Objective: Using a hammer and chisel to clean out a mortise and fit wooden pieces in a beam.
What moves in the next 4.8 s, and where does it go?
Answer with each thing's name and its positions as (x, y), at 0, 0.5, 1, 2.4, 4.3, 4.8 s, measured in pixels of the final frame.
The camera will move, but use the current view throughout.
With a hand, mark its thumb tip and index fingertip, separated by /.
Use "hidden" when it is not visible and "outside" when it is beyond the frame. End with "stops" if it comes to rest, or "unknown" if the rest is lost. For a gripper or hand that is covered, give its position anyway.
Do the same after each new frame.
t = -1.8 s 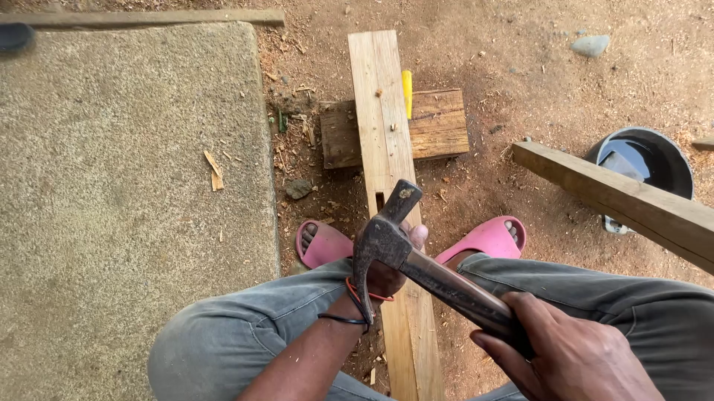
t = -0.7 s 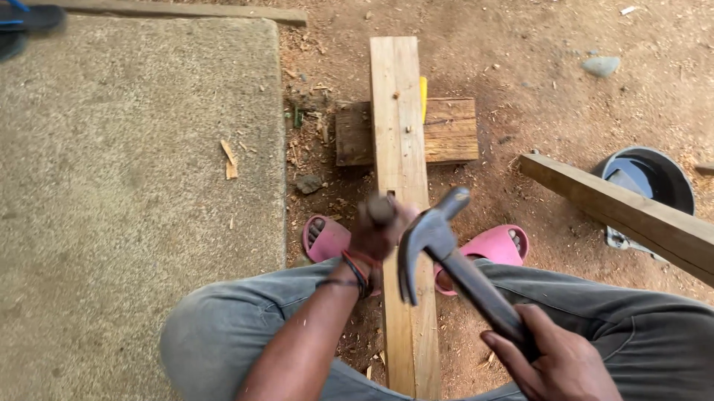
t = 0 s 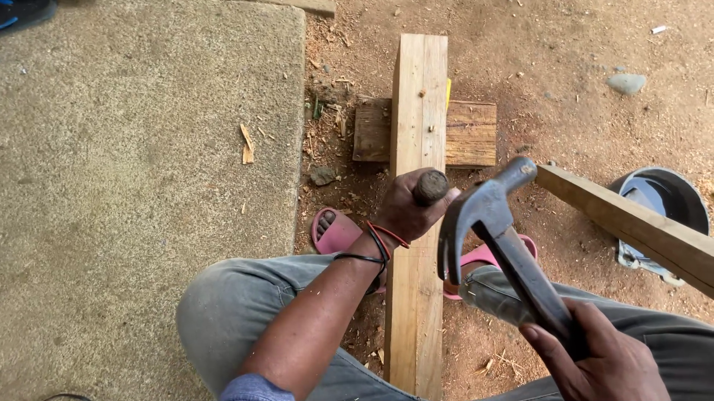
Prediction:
claw hammer: (515, 262) (501, 264) (519, 268) (480, 223) hidden hidden
dark-handled wide chisel: (427, 192) (430, 200) (437, 244) hidden (398, 88) (398, 88)
yellow-handled chisel: (448, 95) (448, 95) (448, 95) (448, 95) (448, 95) (440, 81)
left hand: (455, 196)/(447, 194) (451, 200)/(440, 198) (457, 237)/(457, 241) (437, 185)/(440, 173) (471, 90)/(475, 80) (439, 96)/(427, 69)
right hand: (531, 335)/(552, 309) (512, 317)/(536, 282) (528, 328)/(544, 310) (484, 290)/(521, 274) unknown

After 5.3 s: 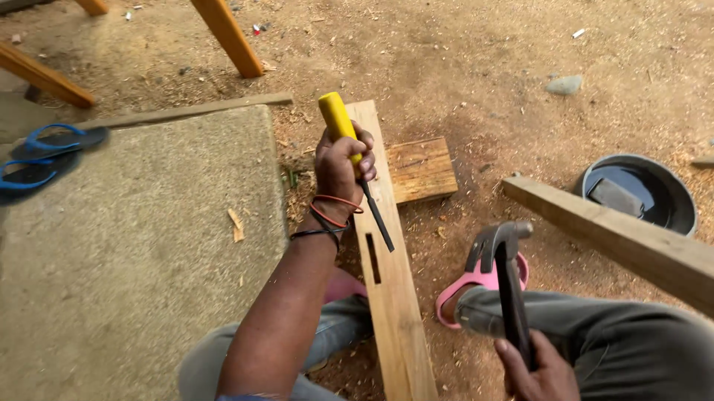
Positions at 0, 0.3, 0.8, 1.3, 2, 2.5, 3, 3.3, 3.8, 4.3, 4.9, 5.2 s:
claw hammer: (509, 284) (478, 296) (455, 301) (454, 302) (451, 317) (444, 314) (444, 314) (450, 314) (451, 313) (444, 317) stops
yellow-handled chisel: (355, 165) (328, 212) (338, 225) (347, 241) (353, 199) (357, 203) (365, 234) (365, 187) (361, 213) (339, 210) (356, 219) (360, 196)
left hand: (358, 145)/(356, 131) (328, 188)/(333, 176) (358, 203)/(350, 216) (367, 217)/(360, 231) (368, 175)/(362, 185) (375, 178)/(371, 190) (386, 211)/(375, 222) (379, 164)/(375, 177) (375, 188)/(370, 196) (353, 181)/(351, 199) (371, 189)/(363, 201) (372, 173)/(368, 181)
right hand: (498, 343)/(509, 344) (480, 351)/(496, 356) (464, 360)/(485, 350) (464, 359)/(486, 351) (464, 370)/(490, 363) (462, 373)/(481, 360) (464, 368)/(487, 355) (465, 365)/(486, 349) (467, 367)/(487, 356) (460, 371)/(486, 362) (461, 376)/(486, 366) (463, 377)/(491, 371)

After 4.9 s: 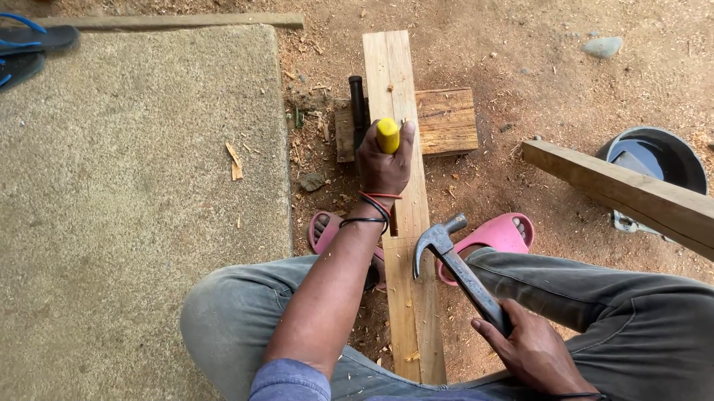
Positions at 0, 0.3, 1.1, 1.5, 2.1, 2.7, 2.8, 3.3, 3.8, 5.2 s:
claw hammer: (459, 271) (463, 269) (459, 272) (459, 273) (513, 190) (419, 69) (447, 33) (420, 76) (408, 98) (471, 102)
yellow-handled chisel: (388, 154) (392, 129) (379, 130) (388, 135) (388, 137) (392, 138) (391, 138) (390, 141) (392, 137) (384, 159)
left hand: (410, 121)/(397, 135) (409, 104)/(401, 113) (396, 101)/(390, 109) (406, 109)/(393, 119) (401, 112)/(390, 120) (404, 114)/(390, 118) (404, 114)/(395, 123) (419, 121)/(413, 131) (406, 117)/(395, 122) (406, 130)/(399, 141)
right hand: (472, 321)/(494, 314) (474, 322)/(499, 319) (470, 321)/(496, 319) (474, 322)/(502, 325) (504, 242)/(510, 221) (466, 90)/(476, 82) (463, 60)/(481, 59) (464, 103)/(471, 91) (462, 108)/(465, 100) (500, 155)/(518, 147)

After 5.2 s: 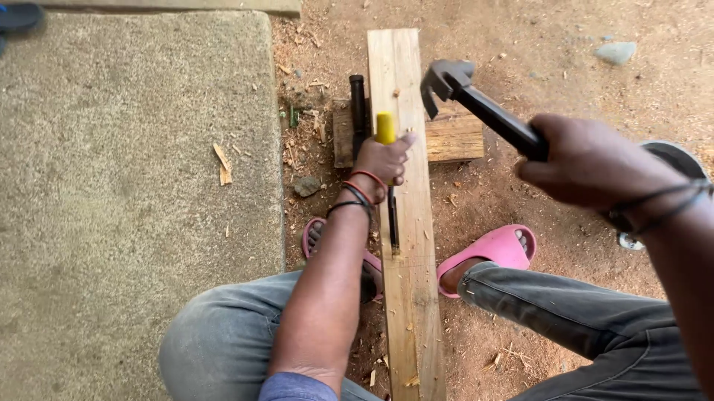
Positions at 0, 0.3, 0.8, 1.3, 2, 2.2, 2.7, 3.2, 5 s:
claw hammer: (488, 111) (524, 195) (542, 231) (541, 248) (545, 264) (531, 253) (507, 257) (472, 283) (465, 307)
yellow-handled chisel: (388, 165) (378, 179) (379, 298) (275, 192) (275, 191) (279, 189) (281, 186) (282, 191) (293, 185)
left hand: (413, 135)/(404, 146) (416, 158)/(402, 164) (388, 322)/(402, 320) (310, 180)/(305, 163) (304, 190)/(300, 160) (308, 186)/(303, 163) (303, 186)/(304, 165) (302, 194)/(303, 168) (323, 185)/(319, 167)
right hand: (518, 171)/(537, 163) (531, 248)/(553, 244) (536, 277)/(553, 270) (533, 297)/(547, 293) (541, 310)/(558, 298) (528, 298)/(544, 292) (503, 302)/(511, 293) (490, 330)/(489, 312) (501, 348)/(502, 327)

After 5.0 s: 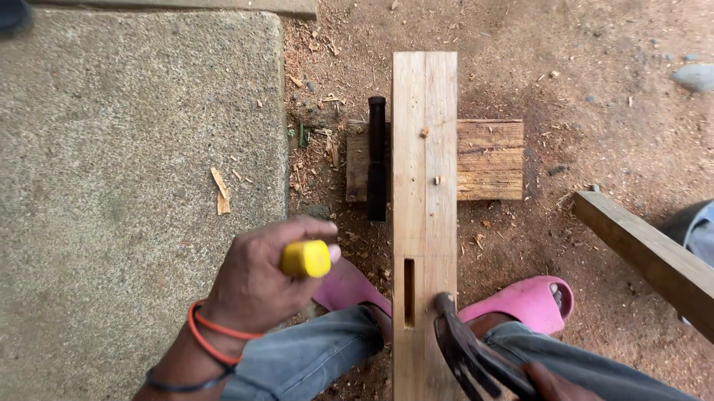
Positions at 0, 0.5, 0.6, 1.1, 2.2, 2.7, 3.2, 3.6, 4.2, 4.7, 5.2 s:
claw hammer: (489, 359) (514, 342) (536, 351) outside outside outside outside outside outside outside outside
yellow-handled chisel: (301, 260) (338, 297) (378, 304) (417, 273) (414, 231) (420, 232) stops
left hand: (338, 260)/(335, 236) (399, 272)/(359, 254) (434, 285)/(395, 268) (464, 258)/(444, 266) (462, 252)/(463, 234) (469, 245)/(470, 212) (474, 244)/(467, 214) (470, 246)/(458, 230) (466, 233)/(455, 234) (461, 216)/(454, 224) (462, 222)/(460, 227)
right hand: outside/(530, 389) outside/(534, 397) outside outside outside outside outside outside outside outside outside

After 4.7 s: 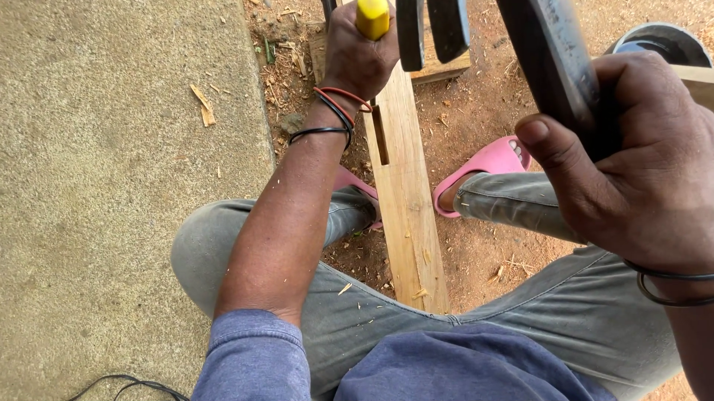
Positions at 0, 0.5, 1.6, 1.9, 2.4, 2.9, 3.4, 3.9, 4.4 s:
claw hammer: (541, 50) (531, 53) (484, 55) (448, 85) (428, 99) (496, 82) (465, 32) (433, 70) (425, 89)
yellow-handled chisel: (373, 36) (374, 39) (396, 50) hidden hidden hidden (375, 84) (372, 91) hidden
left hand: (397, 9)/(396, 27) (399, 16)/(400, 26) (424, 53)/(417, 54) (425, 54)/(423, 47) (406, 73)/(400, 79) (399, 76)/(398, 65) (400, 80)/(394, 86) (403, 86)/(400, 81) (388, 86)/(383, 88)
right hand: (524, 127)/(575, 92) (516, 133)/(566, 95) (498, 145)/(553, 97) (474, 155)/(515, 127) (454, 153)/(492, 126) (485, 153)/(529, 97) (478, 140)/(525, 86) (461, 140)/(494, 105) (453, 152)/(492, 135)

